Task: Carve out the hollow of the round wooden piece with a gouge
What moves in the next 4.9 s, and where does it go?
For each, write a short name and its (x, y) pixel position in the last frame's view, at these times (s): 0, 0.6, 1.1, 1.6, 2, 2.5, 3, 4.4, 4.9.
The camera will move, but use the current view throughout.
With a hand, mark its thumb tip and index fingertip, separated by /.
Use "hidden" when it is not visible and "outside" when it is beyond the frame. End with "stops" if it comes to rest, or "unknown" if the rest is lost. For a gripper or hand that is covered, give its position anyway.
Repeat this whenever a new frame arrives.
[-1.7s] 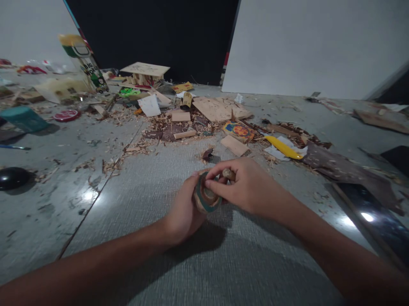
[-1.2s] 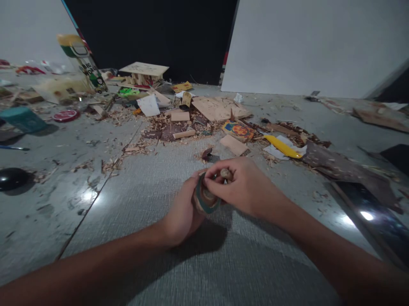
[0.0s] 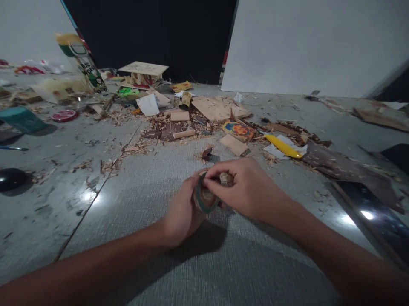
round wooden piece with teal rim: (206, 195) (207, 197) (208, 200) (208, 198) (210, 200) (211, 200) (213, 202) (207, 198) (207, 198)
wooden-handled gouge: (226, 178) (253, 153) (235, 175) (283, 161) (252, 174) (254, 174) (245, 180) hidden (248, 216)
left hand: (206, 173)/(220, 179) (202, 173)/(229, 182) (205, 175)/(226, 182) (202, 173)/(231, 187) (204, 176)/(228, 185) (204, 175)/(229, 182) (209, 172)/(234, 182) (205, 179)/(223, 180) (207, 179)/(220, 178)
right hand: (208, 182)/(205, 189) (232, 156)/(227, 158) (213, 183)/(218, 186) (300, 106)/(323, 161) (266, 123)/(279, 165) (267, 120)/(279, 164) (278, 130)/(276, 178) unknown

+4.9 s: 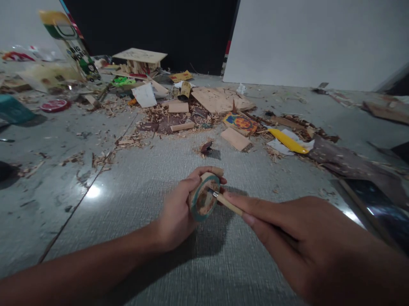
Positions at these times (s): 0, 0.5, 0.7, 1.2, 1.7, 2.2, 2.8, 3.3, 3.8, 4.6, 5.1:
round wooden piece with teal rim: (204, 196) (205, 198) (203, 197) (202, 196) (204, 195) (205, 197) (205, 203) (203, 203) (202, 198) (205, 201) (208, 205)
wooden-handled gouge: (251, 218) (248, 219) (246, 219) (247, 205) (250, 219) (250, 216) (252, 218) (245, 206) (253, 213) (244, 224) (246, 233)
left hand: (205, 176)/(220, 175) (205, 177)/(217, 177) (202, 179)/(214, 177) (197, 175)/(214, 173) (202, 175)/(218, 174) (206, 176)/(220, 174) (208, 182)/(221, 185) (206, 182)/(221, 186) (205, 177)/(218, 179) (208, 180)/(220, 180) (214, 185)/(222, 187)

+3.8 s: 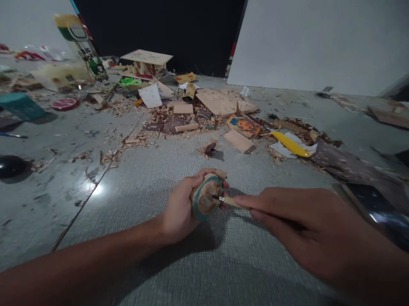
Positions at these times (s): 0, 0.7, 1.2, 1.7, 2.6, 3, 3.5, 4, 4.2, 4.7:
round wooden piece with teal rim: (207, 196) (210, 199) (213, 203) (209, 203) (210, 201) (209, 201) (209, 204) (209, 201) stops
wooden-handled gouge: (256, 212) (247, 222) (249, 230) (252, 217) (248, 224) (249, 223) (253, 218) (246, 204) (257, 194) (249, 219)
left hand: (210, 176)/(222, 179) (214, 180)/(225, 180) (218, 184)/(226, 186) (215, 186)/(232, 186) (211, 181)/(224, 182) (213, 181)/(225, 178) (215, 185)/(227, 185) (211, 181)/(227, 183) (205, 176)/(224, 177) (211, 179)/(221, 180)
right hand: (255, 208)/(227, 201) (255, 239)/(221, 216) (262, 242)/(223, 218) (250, 213)/(224, 208) (256, 237)/(220, 209) (256, 225)/(217, 204) (250, 213)/(224, 211) (245, 201)/(228, 200) (251, 190)/(233, 192) (255, 223)/(218, 211)

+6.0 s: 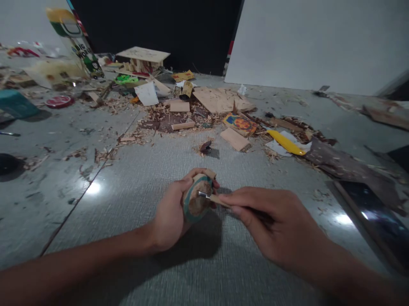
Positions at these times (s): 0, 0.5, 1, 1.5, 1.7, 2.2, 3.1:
round wooden piece with teal rim: (197, 197) (202, 196) (200, 202) (200, 198) (202, 196) (201, 199) (199, 183)
wooden-handled gouge: (236, 207) (240, 217) (243, 206) (246, 210) (245, 215) (243, 212) (257, 182)
left hand: (199, 179)/(212, 182) (200, 177)/(211, 176) (204, 181)/(216, 185) (203, 177)/(213, 177) (206, 177)/(214, 179) (200, 181)/(212, 183) (206, 160)/(216, 170)
right hand: (237, 205)/(214, 203) (249, 222)/(213, 202) (241, 201)/(220, 202) (244, 204)/(217, 202) (246, 212)/(214, 207) (242, 206)/(212, 207) (251, 182)/(232, 176)

